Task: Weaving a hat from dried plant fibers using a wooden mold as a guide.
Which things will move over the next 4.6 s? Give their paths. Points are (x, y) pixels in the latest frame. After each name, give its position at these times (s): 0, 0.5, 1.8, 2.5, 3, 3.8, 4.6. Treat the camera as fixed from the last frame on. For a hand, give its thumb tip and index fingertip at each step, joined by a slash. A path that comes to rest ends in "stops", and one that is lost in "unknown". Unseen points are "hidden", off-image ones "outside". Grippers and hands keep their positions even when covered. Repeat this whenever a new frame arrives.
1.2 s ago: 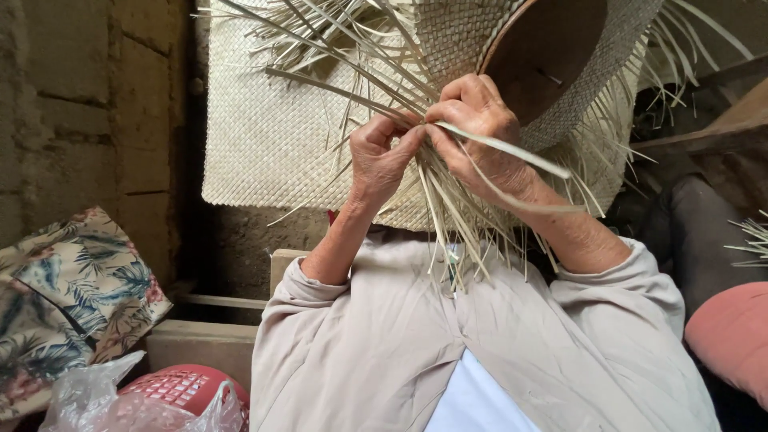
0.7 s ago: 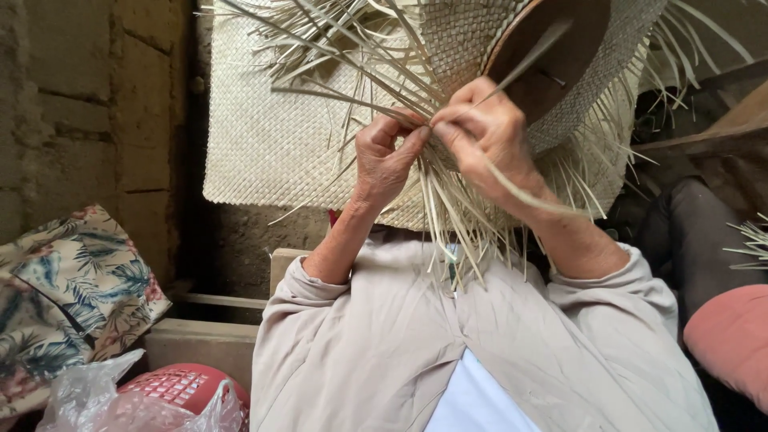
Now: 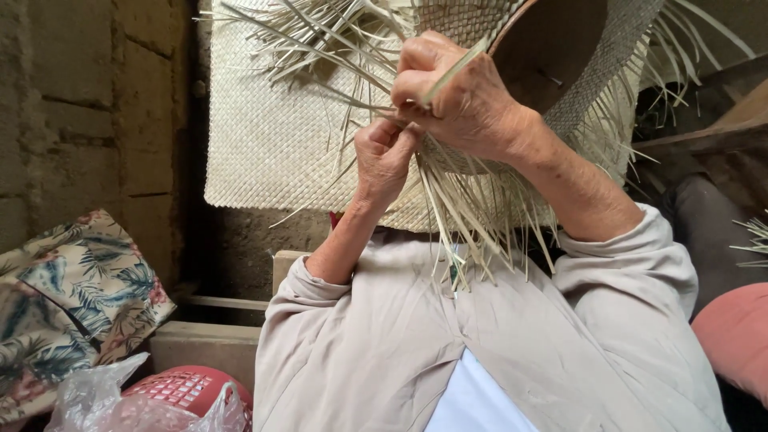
left hand: (422, 125)/(423, 126) (423, 124)/(421, 121) (428, 121)/(428, 124) (429, 118)/(432, 112) stops
right hand: (396, 101)/(410, 103) (404, 101)/(413, 102) (441, 126)/(438, 126) (420, 104)/(427, 101) (436, 127)/(433, 122) (419, 108)/(428, 105) (447, 119)/(441, 122)

